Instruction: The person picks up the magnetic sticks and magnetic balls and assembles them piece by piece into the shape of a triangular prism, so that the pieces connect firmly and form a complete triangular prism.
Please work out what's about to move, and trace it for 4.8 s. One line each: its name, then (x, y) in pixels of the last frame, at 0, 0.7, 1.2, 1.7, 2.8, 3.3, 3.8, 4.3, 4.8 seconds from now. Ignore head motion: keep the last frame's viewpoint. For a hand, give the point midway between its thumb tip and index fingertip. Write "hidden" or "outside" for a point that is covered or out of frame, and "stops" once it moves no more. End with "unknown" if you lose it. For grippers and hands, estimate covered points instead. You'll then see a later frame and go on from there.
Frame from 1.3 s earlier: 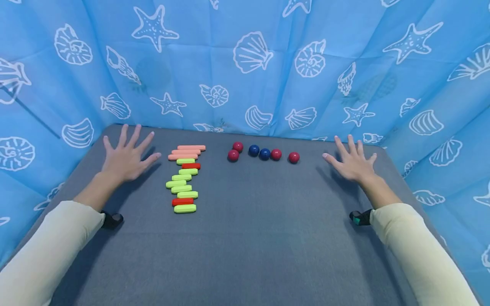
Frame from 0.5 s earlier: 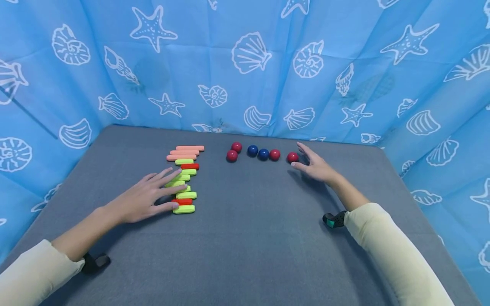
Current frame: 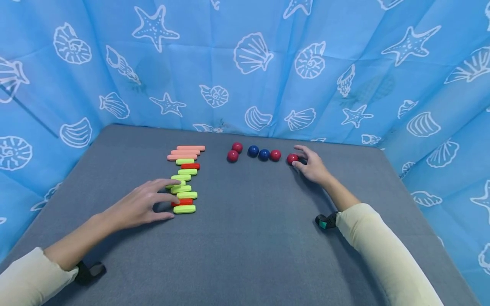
short lime-green magnetic stick: (185, 209) (187, 210) (219, 202) (245, 194) (255, 192) (254, 191) (255, 190) stops
red magnetic ball: (292, 159) (291, 165) (282, 180) (272, 189) stops
red magnetic ball: (233, 156) (233, 156) (233, 156) (233, 156) (233, 156) (233, 155) (231, 170) (239, 188) (241, 185)
left hand: (181, 211) (186, 212) (218, 204) (245, 195) (237, 164) (236, 155) (235, 170) (242, 187) (244, 184)
right hand: (299, 155) (298, 162) (288, 177) (278, 186) (274, 191) stops

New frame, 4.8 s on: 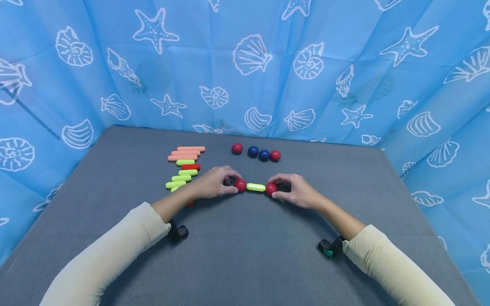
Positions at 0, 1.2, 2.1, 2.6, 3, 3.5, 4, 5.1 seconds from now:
short lime-green magnetic stick: (256, 187) (268, 183) stops
red magnetic ball: (271, 189) (274, 198) stops
red magnetic ball: (240, 185) (262, 172) stops
short red magnetic stick: hidden (182, 203) (238, 196) (257, 198) stops
short lime-green magnetic stick: (188, 196) (188, 196) (188, 196) (188, 196) (188, 195) (189, 194) (189, 195) (246, 177)
left hand: (244, 185) (188, 201) (242, 192) (262, 193) (237, 193) (196, 198) (192, 196) (248, 172)

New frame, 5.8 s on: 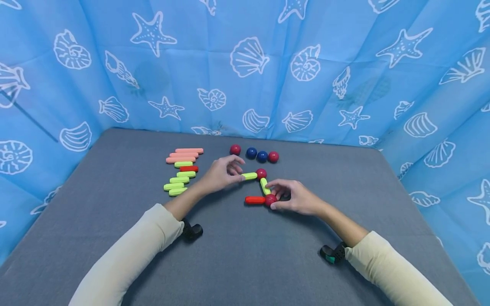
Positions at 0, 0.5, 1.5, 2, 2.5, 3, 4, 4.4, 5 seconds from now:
red magnetic ball: (235, 150) (235, 150) (229, 175) (232, 188) (238, 198) (239, 201) (240, 197) stops
left hand: (248, 170) (239, 146) (235, 171) (238, 183) (245, 192) (245, 192) (247, 186) stops
right hand: (273, 196) (273, 197) (273, 197) (273, 197) (273, 197) (272, 196) (261, 174) stops

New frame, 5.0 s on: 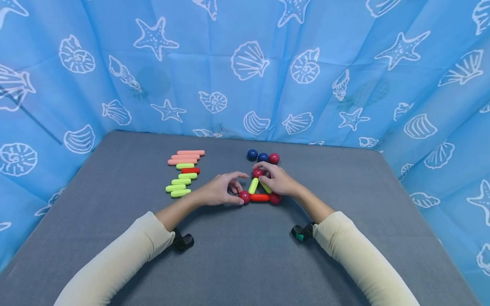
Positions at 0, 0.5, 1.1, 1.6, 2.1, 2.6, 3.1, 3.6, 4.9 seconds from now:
short lime-green magnetic stick: (181, 193) (181, 193) (181, 193) (182, 192) (186, 192) (236, 179) (259, 165) stops
short lime-green magnetic stick: (175, 188) (175, 188) (175, 188) (175, 188) (175, 188) (175, 188) (175, 188) (175, 188) (193, 186)
left hand: (250, 189) (251, 189) (240, 186) (189, 189) (192, 192) (240, 178) (265, 168) (248, 170) (200, 184)
right hand: (260, 174) (263, 172) (273, 193) stops

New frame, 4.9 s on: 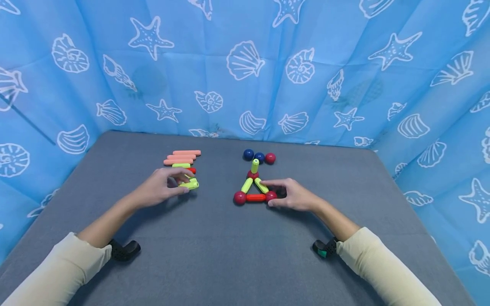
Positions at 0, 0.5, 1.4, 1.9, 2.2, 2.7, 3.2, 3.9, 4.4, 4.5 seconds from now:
short lime-green magnetic stick: (188, 185) (228, 182) (242, 190) stops
red magnetic ball: (270, 158) (270, 158) (270, 158) (270, 158) (271, 157) (262, 150) (256, 158) stops
left hand: (196, 184) (235, 182) (247, 195) stops
right hand: (269, 194) (269, 193) (268, 186) (278, 155) (276, 154) (268, 147) (263, 150) (266, 151) stops

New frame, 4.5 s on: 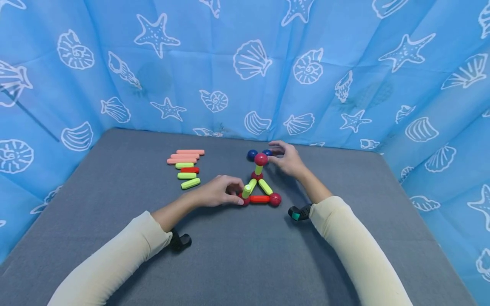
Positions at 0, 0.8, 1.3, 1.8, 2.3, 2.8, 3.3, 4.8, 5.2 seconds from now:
blue magnetic ball: (267, 154) (252, 175) (247, 182) (250, 186) stops
long pink magnetic stick: (182, 161) (182, 161) (182, 161) (182, 161) (182, 161) (182, 161) (185, 156) (242, 178) (251, 174)
left hand: (248, 199) (249, 198) (250, 197) (244, 194) (192, 155) (178, 158) (181, 149) (243, 163) (255, 162)
right hand: (273, 151) (259, 171) (261, 182) (271, 196) stops

